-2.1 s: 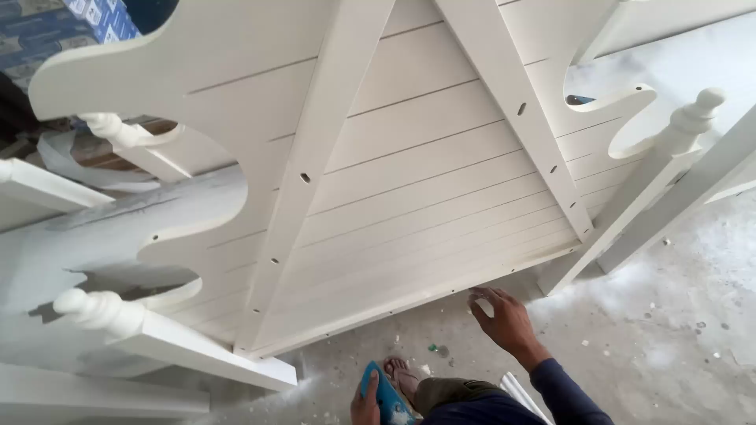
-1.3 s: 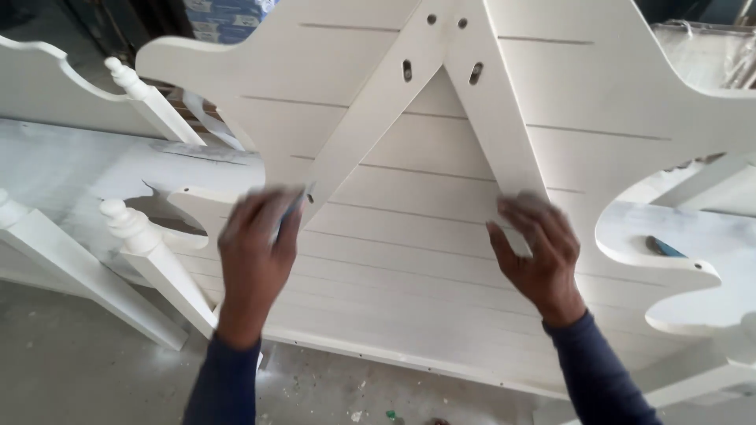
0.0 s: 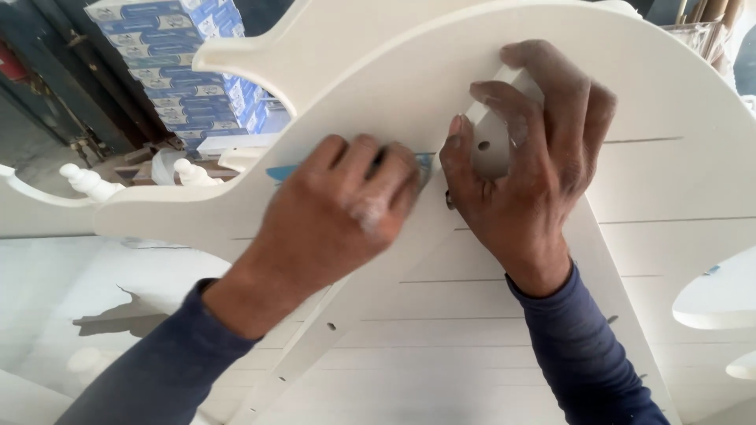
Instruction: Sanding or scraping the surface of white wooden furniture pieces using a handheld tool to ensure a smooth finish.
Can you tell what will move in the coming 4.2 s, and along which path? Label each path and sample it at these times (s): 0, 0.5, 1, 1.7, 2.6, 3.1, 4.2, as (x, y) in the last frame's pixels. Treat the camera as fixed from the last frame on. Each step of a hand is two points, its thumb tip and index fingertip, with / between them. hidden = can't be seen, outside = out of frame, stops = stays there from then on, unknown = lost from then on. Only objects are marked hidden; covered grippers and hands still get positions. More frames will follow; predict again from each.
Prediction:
folded blue sandpaper disc: (352, 166) (285, 166) (380, 193) (655, 294) (674, 148) outside (654, 146)
left hand: (399, 171)/(383, 174) (312, 169)/(306, 163) (368, 202)/(382, 182) (664, 331)/(645, 239) (429, 48)/(413, 1) (398, 72)/(396, 43) (370, 78)/(365, 52)
right hand: (469, 118)/(484, 96) (485, 116)/(500, 102) (593, 168)/(609, 151) (589, 291)/(664, 238) (532, 171)/(528, 152) (604, 181)/(610, 157) (511, 186)/(521, 174)

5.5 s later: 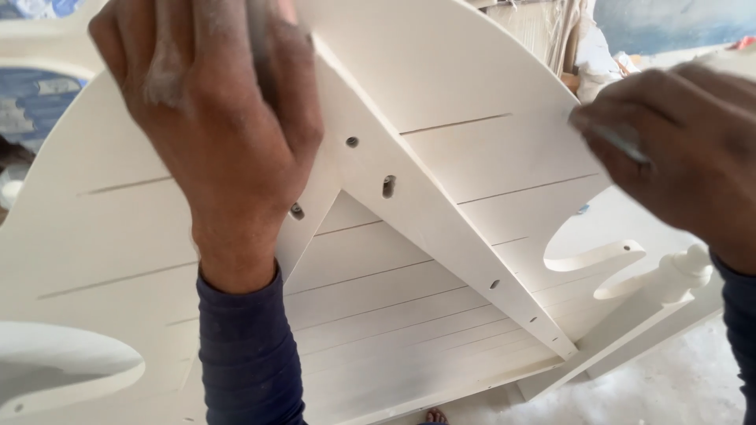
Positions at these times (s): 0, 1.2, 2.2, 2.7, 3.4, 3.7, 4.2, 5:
folded blue sandpaper disc: (632, 144) (596, 227) (588, 224) (590, 222) (651, 294) (573, 285) (582, 282) (485, 353)
left hand: (267, 28)/outside (259, 94)/(270, 61) (319, 75)/(330, 35) (328, 70)/(341, 21) (326, 67)/(318, 75) (326, 84)/(326, 79) (314, 100)/(318, 94) (340, 131)/(331, 102)
right hand: (582, 132)/(583, 120) (528, 243)/(515, 231) (516, 245)/(505, 234) (517, 233)/(512, 229) (609, 273)/(616, 270) (544, 295)/(542, 281) (529, 286)/(518, 273) (494, 341)/(499, 336)

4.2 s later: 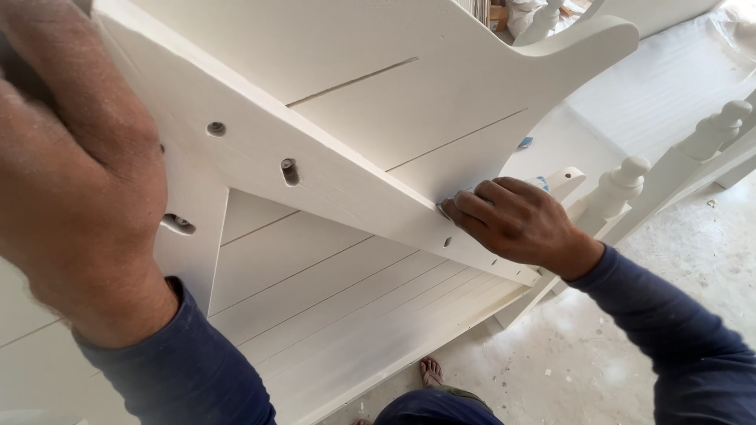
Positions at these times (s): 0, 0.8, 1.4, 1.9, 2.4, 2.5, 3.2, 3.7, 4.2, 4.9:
folded blue sandpaper disc: (508, 192) (436, 289) (306, 324) (177, 322) (163, 344) (164, 351) outside (165, 402) (221, 353) hidden
left hand: (70, 102)/(89, 85) (130, 135)/(86, 102) (334, 326)/(281, 296) (230, 289)/(223, 257) (239, 295)/(222, 268) (235, 292)/(219, 265) (174, 360)/(148, 331) (189, 333)/(174, 309) (237, 284)/(222, 265) (227, 313)/(206, 287)
right hand: (461, 211)/(446, 203) (442, 274)/(446, 268) (349, 297)/(320, 293) (385, 220)/(383, 206) (322, 118)/(319, 95) (322, 90)/(325, 58) (373, 62)/(390, 39) (376, 47)/(384, 24) (390, 42)/(392, 18) (411, 46)/(410, 17)

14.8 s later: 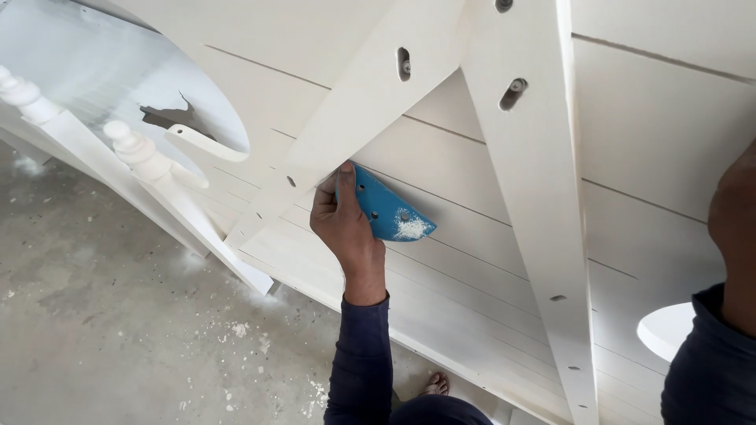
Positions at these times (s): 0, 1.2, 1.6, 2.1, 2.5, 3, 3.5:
folded blue sandpaper disc: (387, 209) (497, 279) (408, 246) (393, 213) (393, 181) (394, 175) (462, 228)
left hand: (342, 171)/(354, 180) (493, 229)/(490, 226) (399, 210)/(402, 220) (303, 178)/(313, 177) outside outside outside
right hand: (696, 247)/(719, 237) (635, 249)/(654, 233) (409, 298)/(413, 245) (381, 218)/(378, 191) (371, 178)/(369, 158) (357, 160)/(357, 153) (430, 214)/(425, 206)

